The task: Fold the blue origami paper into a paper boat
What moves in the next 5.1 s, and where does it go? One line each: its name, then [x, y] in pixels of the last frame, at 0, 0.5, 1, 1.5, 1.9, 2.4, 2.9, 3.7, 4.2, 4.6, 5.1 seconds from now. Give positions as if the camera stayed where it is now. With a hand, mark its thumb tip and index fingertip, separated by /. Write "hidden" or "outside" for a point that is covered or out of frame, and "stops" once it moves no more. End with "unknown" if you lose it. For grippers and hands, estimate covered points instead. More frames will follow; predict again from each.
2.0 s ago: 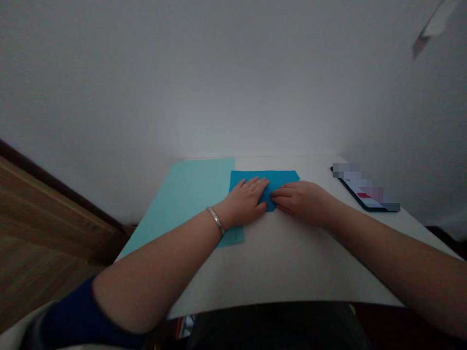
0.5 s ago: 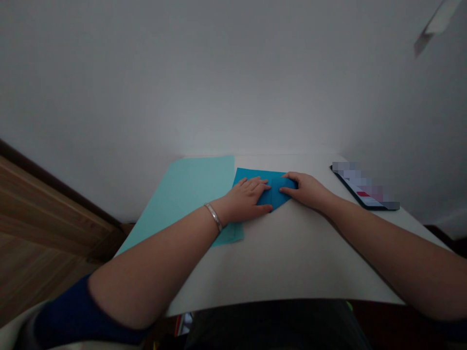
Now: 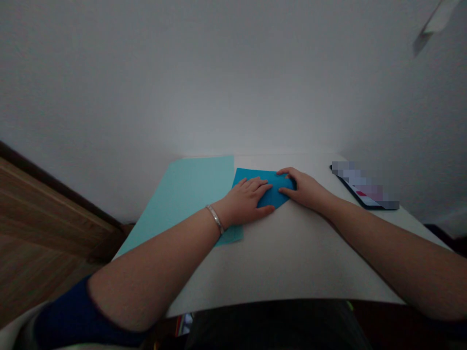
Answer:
left hand: [274, 209]/[271, 186] [274, 209]/[273, 186] [273, 208]/[274, 186] [270, 205]/[273, 188] [272, 203]/[274, 188] [271, 204]/[273, 187] [273, 209]/[272, 187] [273, 211]/[272, 187] [273, 210]/[272, 187] [272, 209]/[272, 187] [273, 199]/[266, 197]
right hand: [282, 188]/[276, 174] [280, 188]/[275, 182] [281, 189]/[278, 188] [281, 208]/[277, 214] [277, 214]/[277, 218] [280, 213]/[277, 217] [293, 197]/[293, 202] [305, 186]/[307, 188] [312, 183]/[309, 188] [290, 199]/[288, 202] [287, 190]/[286, 193]

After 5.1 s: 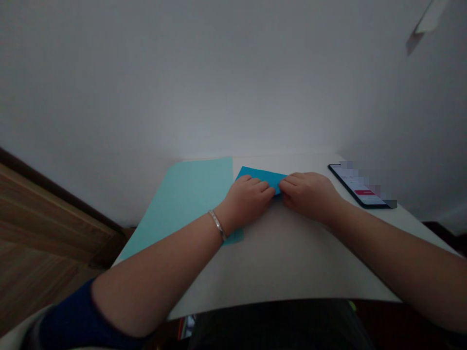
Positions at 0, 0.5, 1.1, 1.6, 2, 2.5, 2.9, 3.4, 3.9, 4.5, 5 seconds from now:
left hand: [273, 201]/[266, 199] [271, 198]/[266, 197] [260, 184]/[255, 188] [262, 185]/[258, 187] [263, 188]/[262, 189] [263, 197]/[263, 195] [256, 193]/[257, 191] [266, 196]/[264, 187] [259, 188]/[259, 187] [260, 188]/[268, 184] [259, 185]/[260, 189]
right hand: [287, 191]/[286, 194] [282, 195]/[282, 198] [302, 182]/[302, 183] [293, 186]/[288, 185] [289, 187]/[287, 188] [284, 193]/[280, 195] [290, 186]/[287, 187] [288, 188]/[285, 190] [292, 181]/[288, 179] [294, 184]/[288, 182] [293, 191]/[284, 173]

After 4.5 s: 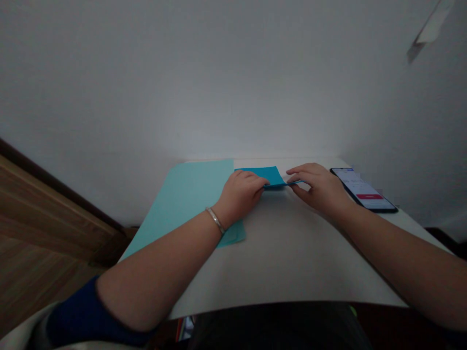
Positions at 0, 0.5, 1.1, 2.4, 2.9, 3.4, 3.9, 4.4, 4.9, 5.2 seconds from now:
blue origami paper: [266, 178] [272, 191] [270, 176] [271, 175] [277, 193] [274, 192] [271, 187] [274, 195] stops
left hand: [260, 189]/[268, 185] [259, 187]/[260, 190] [259, 176]/[253, 173] [241, 170]/[232, 160] [254, 184]/[259, 179] [267, 200]/[273, 192] [265, 201]/[268, 187] [269, 212]/[271, 188] [272, 223]/[272, 188] [273, 222]/[271, 188]
right hand: [294, 186]/[288, 184] [293, 193]/[285, 175] [299, 182]/[296, 177] [296, 182]/[298, 183] [295, 191]/[301, 192] [293, 190]/[287, 187] [296, 190]/[285, 184] [295, 208]/[284, 204] [292, 205]/[286, 202] [290, 192]/[296, 196]

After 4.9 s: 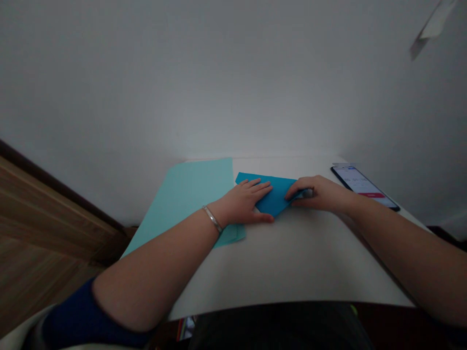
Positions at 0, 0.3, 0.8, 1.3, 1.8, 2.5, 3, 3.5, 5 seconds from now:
left hand: [273, 222]/[272, 187] [273, 221]/[272, 187] [275, 218]/[269, 185] [275, 219]/[269, 185] [276, 221]/[271, 187] [274, 213]/[271, 186] [276, 218]/[271, 186] [277, 220]/[270, 184] [272, 204]/[270, 184]
right hand: [293, 203]/[287, 200] [291, 191]/[297, 195] [288, 189]/[296, 194] [285, 189]/[290, 193] [284, 188]/[288, 191] [284, 189]/[289, 190] [284, 189]/[288, 190] [284, 190]/[289, 190] [276, 217]/[274, 221]

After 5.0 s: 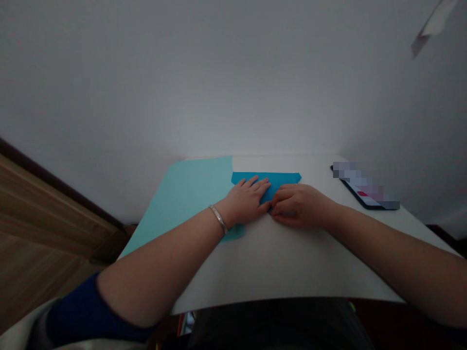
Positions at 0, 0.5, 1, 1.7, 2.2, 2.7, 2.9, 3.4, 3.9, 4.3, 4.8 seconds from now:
left hand: [272, 203]/[270, 183] [272, 204]/[270, 184] [276, 210]/[271, 184] [276, 211]/[271, 184] [275, 211]/[271, 184] [277, 216]/[271, 184] [277, 216]/[271, 183] [274, 209]/[273, 191] [272, 197]/[266, 198] [266, 191]/[265, 194] [260, 181]/[258, 186]
right hand: [276, 216]/[274, 219] [282, 208]/[282, 211] [283, 204]/[286, 208] [291, 194]/[296, 199] [297, 186]/[303, 188] [293, 190]/[300, 191] [286, 201]/[288, 200] [280, 200]/[283, 202] [281, 196]/[281, 196] [289, 192]/[287, 193] [299, 185]/[298, 187]

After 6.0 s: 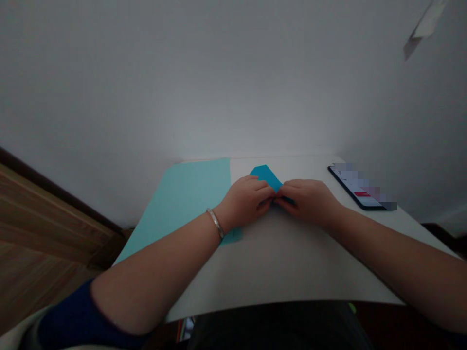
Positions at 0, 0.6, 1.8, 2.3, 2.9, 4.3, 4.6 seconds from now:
blue origami paper: [269, 181] [267, 182] [273, 189] [275, 188] [273, 191] stops
left hand: [269, 200]/[269, 200] [268, 205]/[267, 206] [249, 202]/[250, 202] [250, 197]/[249, 198] [254, 199]/[254, 200] [266, 207]/[270, 201] [264, 213]/[265, 205]
right hand: [277, 199]/[278, 199] [276, 205]/[278, 209] [293, 199]/[294, 202] [294, 198]/[293, 201] [284, 203]/[283, 206] stops

